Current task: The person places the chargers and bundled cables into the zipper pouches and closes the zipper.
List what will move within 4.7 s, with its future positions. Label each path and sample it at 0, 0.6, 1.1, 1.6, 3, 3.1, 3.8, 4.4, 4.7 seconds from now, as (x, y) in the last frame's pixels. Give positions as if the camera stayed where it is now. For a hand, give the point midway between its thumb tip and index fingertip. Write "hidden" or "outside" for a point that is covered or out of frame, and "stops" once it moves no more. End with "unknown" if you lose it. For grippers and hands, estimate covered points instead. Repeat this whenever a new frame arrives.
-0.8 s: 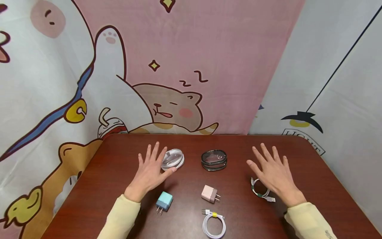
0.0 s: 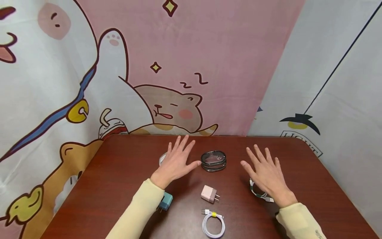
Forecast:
black zipper pouch with clear lid: (213, 161) (213, 161) (216, 161) (215, 163) (210, 169) (210, 169) (211, 173) (209, 171) (208, 170)
left hand: (202, 152) (218, 157) (219, 156) (217, 157) (208, 159) (208, 160) (208, 165) (207, 162) (205, 162)

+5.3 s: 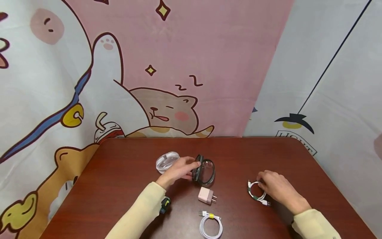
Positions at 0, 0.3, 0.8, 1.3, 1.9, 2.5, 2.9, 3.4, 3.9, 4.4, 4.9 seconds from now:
coiled white cable with green tie: (258, 191) (251, 189) (233, 172) (214, 166) (209, 170) (206, 174) (206, 173) (200, 176) stops
right hand: (264, 185) (261, 182) (246, 168) (230, 162) (224, 165) (217, 168) (218, 167) (224, 166) (218, 182) (211, 195) (212, 197)

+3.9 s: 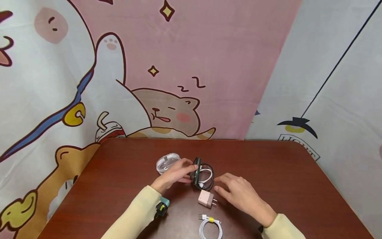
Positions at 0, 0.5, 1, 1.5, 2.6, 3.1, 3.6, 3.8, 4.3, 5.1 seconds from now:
pink charger plug: (206, 199) (205, 199) (205, 198) (213, 193) (209, 174) (206, 174) stops
right hand: (219, 185) (212, 198) (212, 200) (220, 194) (216, 175) (213, 176) (212, 175) (210, 176) (210, 177) (229, 168)

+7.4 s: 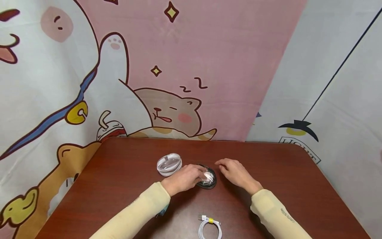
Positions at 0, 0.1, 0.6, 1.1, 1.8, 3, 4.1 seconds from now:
right hand: (222, 167) (220, 168) (215, 170) (217, 175) (220, 177) (224, 189) (226, 188)

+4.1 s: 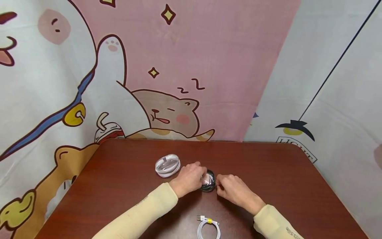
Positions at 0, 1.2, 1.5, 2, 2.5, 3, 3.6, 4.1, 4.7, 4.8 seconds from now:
right hand: (224, 188) (221, 172) (221, 172) (223, 175) (222, 181) (224, 175) (219, 171) (221, 174) (223, 179) (223, 180)

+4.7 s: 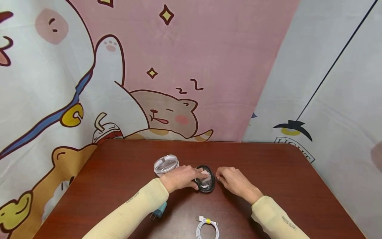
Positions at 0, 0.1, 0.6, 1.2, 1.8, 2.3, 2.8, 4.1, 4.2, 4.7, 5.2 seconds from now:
left hand: (208, 184) (208, 184) (209, 184) (209, 183) (209, 183) (207, 180) (208, 179) (210, 177) stops

